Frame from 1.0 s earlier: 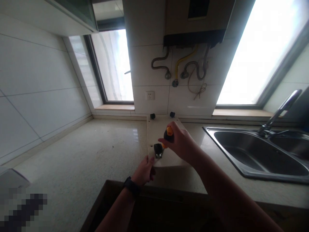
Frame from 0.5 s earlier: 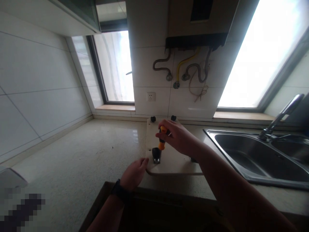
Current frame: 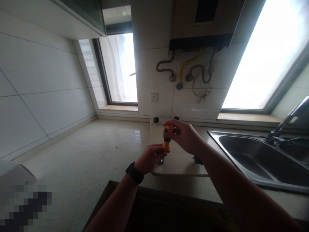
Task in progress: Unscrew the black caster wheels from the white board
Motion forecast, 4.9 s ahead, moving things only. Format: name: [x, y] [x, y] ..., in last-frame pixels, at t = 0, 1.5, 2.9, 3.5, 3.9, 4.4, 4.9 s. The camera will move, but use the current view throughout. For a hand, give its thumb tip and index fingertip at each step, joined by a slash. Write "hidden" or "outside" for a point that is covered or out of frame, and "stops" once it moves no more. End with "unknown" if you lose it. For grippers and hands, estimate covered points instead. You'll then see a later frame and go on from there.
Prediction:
left hand: [167, 152]/[171, 151] [169, 153]/[164, 154] [165, 153]/[166, 152] [166, 152]/[163, 153] [167, 152]/[162, 153] [165, 153]/[168, 153] [167, 153]/[164, 153]
right hand: [164, 134]/[163, 126] [166, 135]/[164, 123] [161, 137]/[162, 126] [161, 138]/[166, 126] [158, 138]/[164, 127] [161, 137]/[164, 126] [164, 135]/[164, 123]

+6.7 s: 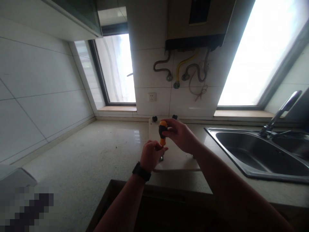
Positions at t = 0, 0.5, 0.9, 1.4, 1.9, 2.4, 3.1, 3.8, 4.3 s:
left hand: [166, 148]/[161, 151] [164, 146]/[168, 147] [165, 147]/[165, 147] [165, 147]/[164, 146] [165, 146]/[168, 147] [166, 146]/[161, 149] stops

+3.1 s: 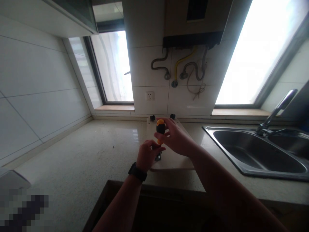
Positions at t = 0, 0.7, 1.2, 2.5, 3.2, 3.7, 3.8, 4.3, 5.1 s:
orange and black screwdriver: [160, 134] [163, 137] [164, 136] [182, 143] [183, 148] [181, 149] [181, 149] stops
small dark screw: hidden hidden hidden [156, 157] [119, 148] [117, 147] stops
left hand: [164, 148]/[159, 149] [165, 149]/[161, 150] [166, 150]/[160, 149] [153, 158]/[155, 163] [120, 148]/[120, 150] [115, 148]/[114, 149] [115, 148]/[114, 149] [113, 149]/[113, 148] [122, 148]/[116, 145]
right hand: [156, 134]/[156, 121] [164, 136]/[158, 120] [161, 133]/[163, 122] [196, 136]/[197, 132] [197, 142]/[199, 138] [194, 142]/[197, 138] [194, 142]/[197, 138] [193, 143]/[196, 140] [191, 143]/[194, 140]

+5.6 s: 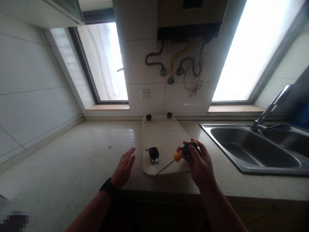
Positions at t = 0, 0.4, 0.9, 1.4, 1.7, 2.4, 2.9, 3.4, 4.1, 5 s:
orange and black screwdriver: [179, 156] [176, 162] [173, 174] [174, 177] [174, 178] [156, 155] [155, 156] [153, 158] [150, 159] [152, 156]
black caster wheel: [154, 154] [154, 154] [158, 164] [159, 169] stops
left hand: [133, 156]/[134, 148] [150, 169]/[151, 150] [153, 179]/[157, 160] [153, 182]/[154, 161] [153, 181]/[155, 164] [153, 184]/[153, 163] [153, 184]/[153, 165] [154, 184]/[153, 166] [153, 185]/[153, 167] [148, 165]/[154, 159]
right hand: [191, 146]/[193, 141] [185, 151]/[186, 144] [180, 162]/[181, 154] [180, 165]/[179, 157] [181, 166]/[180, 158] [157, 156]/[157, 142] [156, 157]/[156, 142] [156, 159]/[151, 146] [147, 160]/[146, 146] [155, 153]/[146, 138]

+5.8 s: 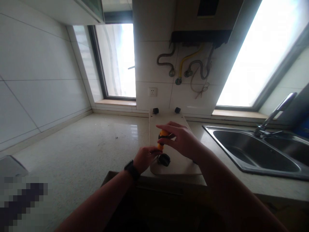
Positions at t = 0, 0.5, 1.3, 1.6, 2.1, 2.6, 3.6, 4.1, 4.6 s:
orange and black screwdriver: [161, 143] [161, 138] [162, 138] [161, 136] [161, 136] [161, 133] [162, 125] stops
left hand: [162, 152]/[164, 152] [163, 151]/[161, 151] [160, 148]/[164, 148] [160, 146]/[163, 147] [160, 146]/[161, 146] [160, 146]/[163, 142] [159, 142]/[162, 138] [159, 143]/[163, 139] [159, 143]/[161, 141]
right hand: [159, 141]/[156, 127] [158, 135]/[156, 126] [161, 138]/[156, 128] [158, 135]/[160, 126] [159, 134]/[155, 125] [162, 129]/[156, 119] [157, 119]/[160, 112] [160, 119]/[157, 112] [160, 120]/[155, 110]

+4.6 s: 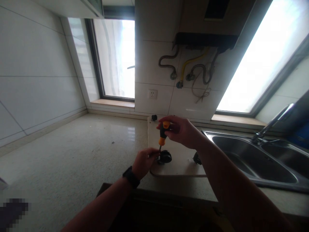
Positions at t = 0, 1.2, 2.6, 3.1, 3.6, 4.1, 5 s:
left hand: [160, 155]/[162, 152] [160, 154]/[163, 150] [170, 142]/[162, 134] [167, 140]/[165, 136] [167, 143]/[169, 138] [166, 143]/[158, 144] [164, 149]/[163, 148]
right hand: [164, 133]/[158, 121] [162, 129]/[158, 118] [159, 129]/[164, 120] [162, 128]/[159, 119] [166, 125]/[166, 118] [158, 125]/[161, 118] [164, 128]/[166, 118]

